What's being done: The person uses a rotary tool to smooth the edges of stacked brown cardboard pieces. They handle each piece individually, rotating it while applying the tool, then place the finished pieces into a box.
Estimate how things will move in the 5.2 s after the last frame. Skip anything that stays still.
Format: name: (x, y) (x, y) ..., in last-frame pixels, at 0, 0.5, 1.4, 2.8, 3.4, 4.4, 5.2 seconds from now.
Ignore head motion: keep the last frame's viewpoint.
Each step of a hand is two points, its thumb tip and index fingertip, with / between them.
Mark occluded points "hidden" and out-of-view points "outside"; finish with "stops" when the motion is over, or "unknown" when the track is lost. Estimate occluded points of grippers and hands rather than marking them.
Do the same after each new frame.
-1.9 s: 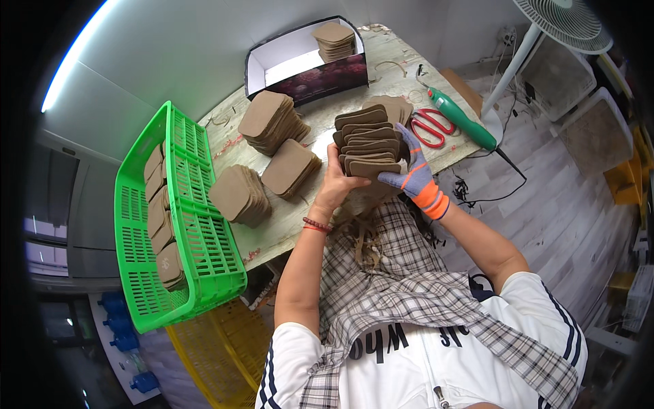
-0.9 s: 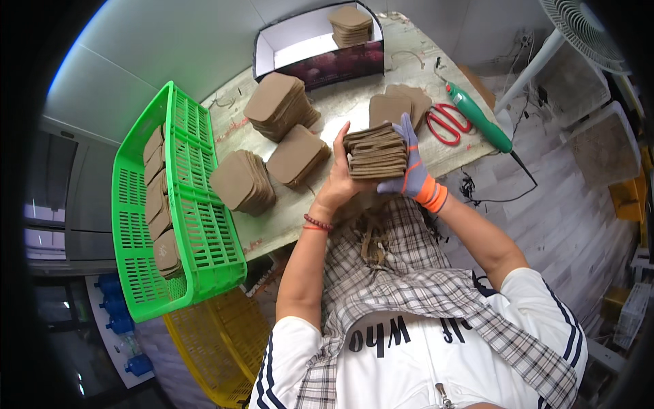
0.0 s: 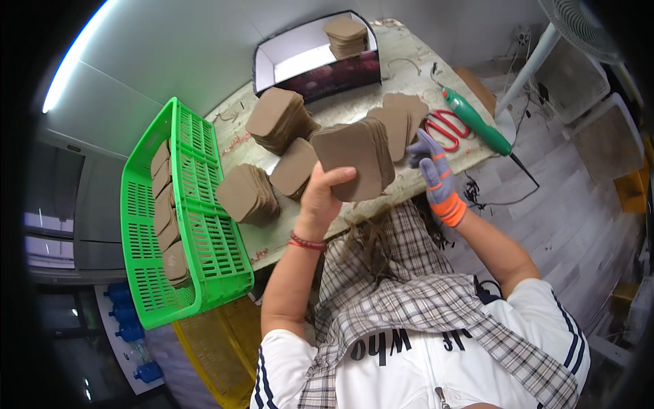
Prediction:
thick stack of brown pieces: (354, 158) (303, 45) (330, 57) (350, 57) (350, 57) (350, 57) hidden
small stack of brown pieces: (399, 121) (399, 121) (399, 121) (391, 127) (392, 125) (330, 29) (346, 48)
left hand: (350, 169)/(350, 143) (303, 36)/(301, 43) (326, 55)/(333, 51) (385, 130)/(378, 116) (389, 150)/(375, 109) (324, 31)/(320, 28) (336, 39)/(328, 51)
right hand: (418, 162)/(421, 133) (439, 167)/(429, 163) (441, 172)/(428, 162) (394, 132)/(416, 116) (396, 151)/(409, 107) (410, 145)/(408, 132) (458, 125)/(463, 109)

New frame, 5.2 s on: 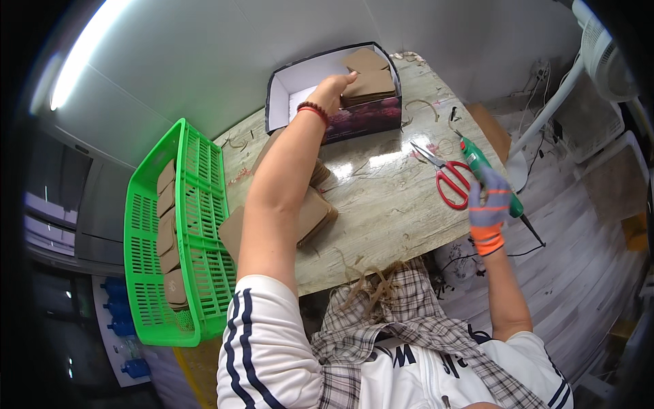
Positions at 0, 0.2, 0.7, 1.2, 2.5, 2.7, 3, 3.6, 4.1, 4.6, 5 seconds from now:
small stack of brown pieces: (369, 86) (386, 82) (380, 87) stops
green electric cutter: (488, 177) (493, 175) (495, 168) (469, 229) (432, 267) (431, 266) (434, 264) (452, 265) (448, 284) (444, 287) (438, 296)
brown rounded piece: (285, 152) (285, 152) (285, 152) (290, 150) (326, 236) (330, 237) (346, 255) (357, 284) (366, 312) (351, 330) (342, 343)
left hand: (359, 73)/(349, 83) (377, 71)/(360, 83) (273, 145)/(262, 144) (285, 147)/(270, 137) (341, 217)/(326, 197) (347, 218)/(332, 199) (364, 231)/(351, 214) (366, 255)/(361, 237) (364, 280)/(369, 257) (350, 282)/(347, 267) (344, 277)/(341, 266)
right hand: (475, 182)/(483, 166) (485, 178)/(503, 163) (485, 175)/(498, 163) (463, 240)/(467, 227) (428, 284)/(432, 276) (428, 285)/(432, 275) (429, 285)/(435, 273) (449, 287)/(453, 272) (444, 309)/(449, 290) (442, 309)/(444, 295) (437, 319)/(441, 300)

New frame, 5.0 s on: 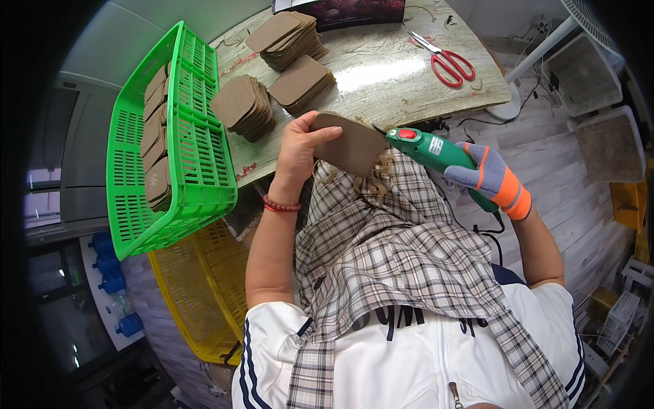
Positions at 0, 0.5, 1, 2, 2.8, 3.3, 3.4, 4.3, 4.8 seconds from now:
green electric cutter: (442, 154) (438, 153) (463, 134) (434, 130) (442, 120) (456, 123) (460, 130) (448, 143) (441, 153)
brown rounded piece: (349, 143) (381, 166) (394, 76) stops
brown rounded piece: (299, 81) (299, 81) (299, 81) (328, 68) (364, 83) (369, 102) (367, 106) (353, 137) (361, 147)
left hand: (340, 131)/(337, 121) (379, 148)/(381, 135) (350, 84)/(341, 66) (334, 80)/(319, 70) (374, 96)/(361, 82) (367, 116)/(360, 98) (361, 119)/(358, 101) (343, 134)/(338, 121) (352, 136)/(344, 115)
right hand: (445, 173)/(445, 162) (438, 171)/(438, 157) (463, 153)/(464, 142) (432, 148)/(438, 137) (439, 138)/(443, 130) (456, 144)/(459, 132) (461, 152)/(463, 140) (453, 163)/(451, 151) (442, 176)/(445, 159)

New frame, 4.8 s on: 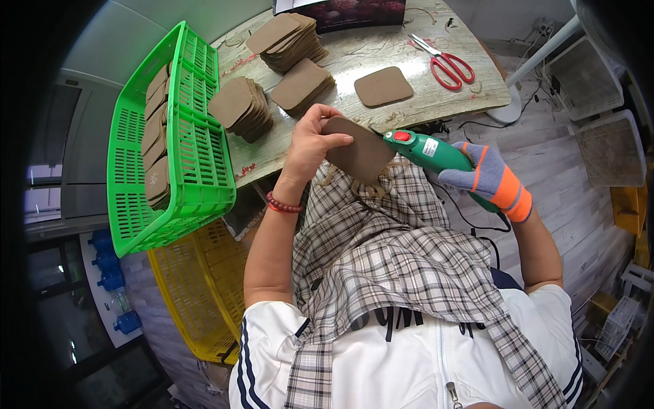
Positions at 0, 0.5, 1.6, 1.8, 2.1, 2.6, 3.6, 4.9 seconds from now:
green electric cutter: (438, 155) (429, 153) (439, 131) (441, 126) (469, 116) (461, 128) (432, 125) (457, 132)
brown rounded piece: (359, 149) (367, 168) (360, 74) (375, 76) (389, 77) stops
brown rounded piece: (299, 85) (299, 85) (299, 85) (299, 85) (299, 85) (299, 85) (326, 63) (367, 107)
left hand: (350, 138)/(343, 116) (365, 152)/(372, 105) (366, 90)/(349, 80) (379, 95)/(364, 83) (365, 90)/(360, 75) (290, 84)/(285, 73) (334, 75)/(324, 65) (355, 121)/(357, 102)
right hand: (439, 178)/(443, 161) (430, 176)/(431, 156) (434, 147)/(442, 140) (435, 141)/(442, 136) (466, 131)/(469, 129) (459, 143)/(463, 139) (428, 143)/(433, 137) (460, 153)/(462, 144)

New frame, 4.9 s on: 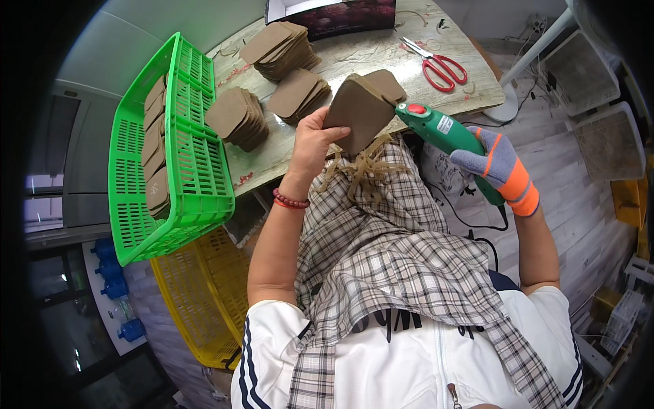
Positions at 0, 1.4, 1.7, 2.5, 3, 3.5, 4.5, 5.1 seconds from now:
green electric cutter: (450, 135) (432, 155) (427, 158) (453, 139) (445, 146) (426, 140) (430, 118) (447, 139)
brown rounded piece: (359, 113) (336, 144) (349, 153) (351, 90) (369, 81) stops
brown rounded piece: (295, 92) (295, 92) (295, 92) (295, 92) (295, 92) (291, 88) (348, 97) (352, 122)
left hand: (348, 128)/(350, 109) (327, 132)/(324, 122) (345, 141)/(345, 132) (334, 88)/(330, 76) (296, 101)/(277, 93) (300, 96)/(292, 90) (361, 110)/(349, 94) (345, 136)/(348, 111)
right hand: (453, 155)/(455, 146) (434, 175)/(436, 161) (429, 180)/(433, 163) (454, 157)/(455, 150) (444, 161)/(446, 154) (424, 155)/(429, 144) (427, 138)/(431, 129) (448, 161)/(451, 148)

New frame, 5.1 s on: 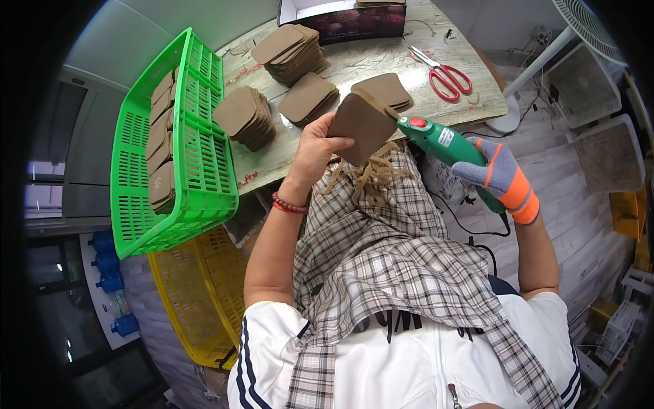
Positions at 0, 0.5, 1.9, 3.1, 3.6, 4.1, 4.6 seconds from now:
green electric cutter: (452, 147) (434, 146) (411, 153) (432, 148) (424, 138) (425, 125) (438, 133)
brown rounded piece: (362, 126) (361, 148) (362, 172) (372, 88) stops
brown rounded piece: (305, 97) (305, 97) (305, 97) (297, 89) (324, 82) (351, 97) (349, 121)
left hand: (352, 140)/(356, 116) (350, 157)/(352, 136) (362, 163)/(362, 149) (303, 100)/(287, 93) (332, 93)/(320, 81) (361, 111)/(350, 97) (348, 134)/(345, 112)
right hand: (452, 168)/(455, 156) (436, 167)/(439, 156) (416, 175)/(417, 160) (429, 165)/(435, 155) (421, 157)/(426, 150) (421, 143)/(428, 137) (441, 156)/(443, 144)

